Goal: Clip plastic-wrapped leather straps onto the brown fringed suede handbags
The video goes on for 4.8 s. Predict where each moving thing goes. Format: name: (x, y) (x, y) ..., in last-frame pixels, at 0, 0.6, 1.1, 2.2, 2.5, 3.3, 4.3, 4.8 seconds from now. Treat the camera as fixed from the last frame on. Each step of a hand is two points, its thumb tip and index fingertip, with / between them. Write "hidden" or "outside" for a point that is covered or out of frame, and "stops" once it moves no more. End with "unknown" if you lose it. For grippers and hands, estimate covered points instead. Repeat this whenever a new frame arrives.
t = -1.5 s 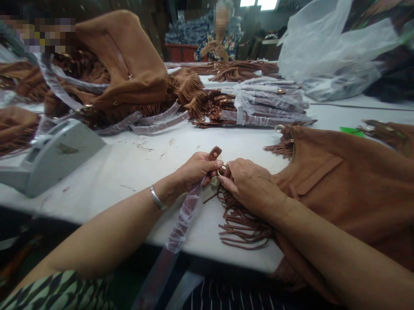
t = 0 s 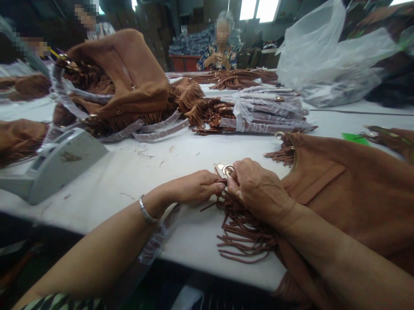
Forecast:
brown fringed suede handbag: (340, 202) (337, 202) (333, 201) (325, 196) (325, 200) (315, 181) (337, 204) (337, 204)
plastic-wrapped leather strap: (154, 243) (152, 242) (149, 242) (150, 233) (151, 231) (186, 145) (224, 148) (283, 139)
left hand: (223, 186)/(216, 198) (224, 186)/(214, 198) (220, 183)/(213, 197) (214, 195)/(208, 203) (215, 207)/(210, 208) (161, 175)/(175, 185) (232, 164)/(228, 166) (254, 160)/(239, 166)
right hand: (232, 176)/(237, 175) (230, 179)/(233, 178) (229, 183)/(233, 182) (227, 207)/(233, 200) (227, 212)/(228, 212) (231, 202)/(237, 202) (248, 161)/(243, 173) (252, 152)/(243, 159)

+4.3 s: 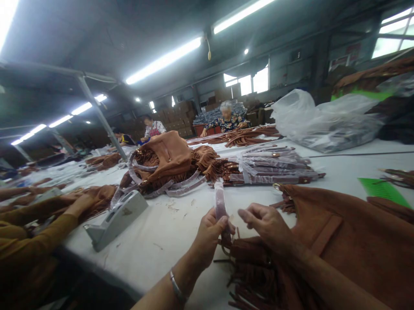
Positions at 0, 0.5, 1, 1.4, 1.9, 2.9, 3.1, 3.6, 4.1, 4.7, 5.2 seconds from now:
brown fringed suede handbag: (333, 245) (333, 245) (333, 245) (333, 245) (334, 280) outside outside outside (338, 307) (331, 308) (332, 303)
plastic-wrapped leather strap: (221, 205) (265, 196) (277, 207) (247, 218) (250, 231) (248, 254) (248, 257) (254, 262) (248, 252) (255, 256) (262, 263)
left hand: (229, 216)/(229, 218) (244, 213)/(237, 218) (313, 169)/(311, 159) (268, 180)/(266, 181) (246, 192)/(248, 196) (247, 191)/(248, 197) (250, 194)/(248, 200) (257, 200)/(254, 204) (263, 201)/(254, 202) (265, 200)/(258, 204) (254, 199)/(253, 205)
right hand: (238, 214)/(242, 224) (246, 206)/(242, 212) unknown

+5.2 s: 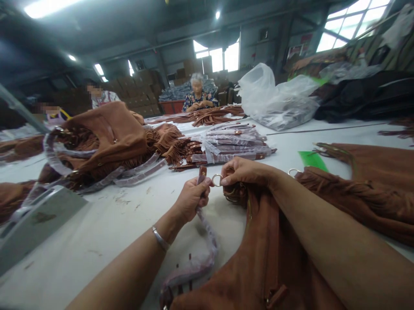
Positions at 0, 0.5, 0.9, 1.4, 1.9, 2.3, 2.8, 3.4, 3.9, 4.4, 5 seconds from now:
brown fringed suede handbag: (272, 263) (275, 268) (280, 274) (282, 275) (285, 276) (286, 277) (286, 285) stops
plastic-wrapped leather strap: (212, 250) (208, 254) (206, 264) (201, 261) (196, 259) (193, 257) (191, 256) (193, 258) (195, 255) (196, 258) (193, 255)
left hand: (211, 179)/(210, 186) (213, 184)/(207, 191) (213, 190)/(209, 197) unknown
right hand: (221, 186)/(224, 183) (211, 198)/(217, 190) (212, 203)/(219, 198) unknown

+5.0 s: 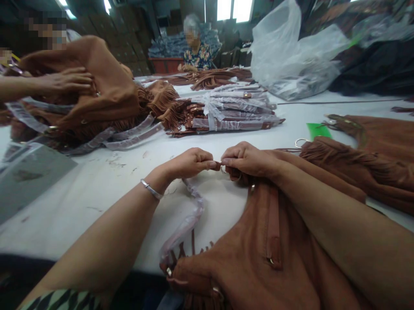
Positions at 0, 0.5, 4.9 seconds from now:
brown fringed suede handbag: (281, 237) (281, 236) (99, 73)
plastic-wrapped leather strap: (197, 211) (196, 210) (70, 107)
left hand: (218, 166)/(213, 172) (217, 157)/(207, 164) (205, 176)/(206, 168)
right hand: (221, 163)/(224, 170) (227, 164)/(230, 157) unknown

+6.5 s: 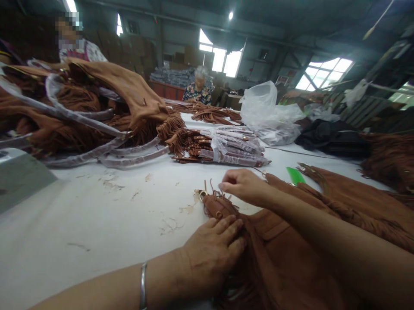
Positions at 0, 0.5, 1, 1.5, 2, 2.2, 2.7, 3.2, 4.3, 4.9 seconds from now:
brown fringed suede handbag: (285, 250) (294, 245) (303, 262) (301, 228) (271, 201) (275, 198) (291, 204) (283, 235) stops
plastic-wrapped leather strap: hidden hidden hidden hidden (228, 160) (234, 155) (258, 147) (210, 188) (156, 248) (150, 254)
left hand: (239, 260)/(244, 241) (211, 200)/(206, 204) (208, 226)/(208, 224) (208, 203)/(198, 214) (203, 198)/(198, 206) (202, 197)/(196, 205) (203, 192)/(197, 203) (148, 152)/(166, 151) (199, 187)/(201, 190) (202, 194)/(196, 196)
right hand: (223, 191)/(227, 195) (212, 222)/(216, 211) (318, 217)/(308, 207) (255, 166)/(257, 162) (233, 163)/(235, 161) (238, 157)/(239, 157) (273, 153)/(275, 155) (216, 197)/(221, 204) (219, 160)/(216, 169) (208, 180)/(206, 177)

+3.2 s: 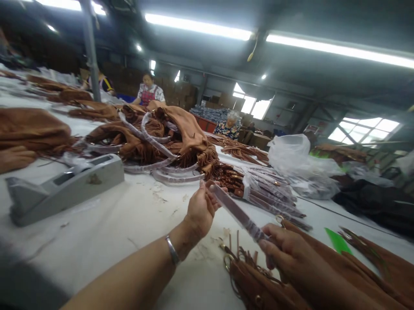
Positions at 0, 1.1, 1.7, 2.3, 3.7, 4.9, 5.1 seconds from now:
brown fringed suede handbag: (298, 276) (298, 276) (298, 276) outside outside outside outside
plastic-wrapped leather strap: (252, 228) (196, 273) (199, 275) (183, 295) (182, 299) outside outside
left hand: (204, 181)/(216, 183) (238, 224)/(238, 227) (244, 231)/(236, 232) (228, 213)/(223, 215) (242, 247)/(235, 248) (228, 243)/(232, 244) (227, 242)/(230, 244)
right hand: (260, 240)/(262, 249) (263, 204)/(257, 211) (251, 220)/(246, 215) (239, 281)/(237, 265) (240, 254)/(239, 257) (234, 250)/(237, 256) (234, 251)/(237, 258)

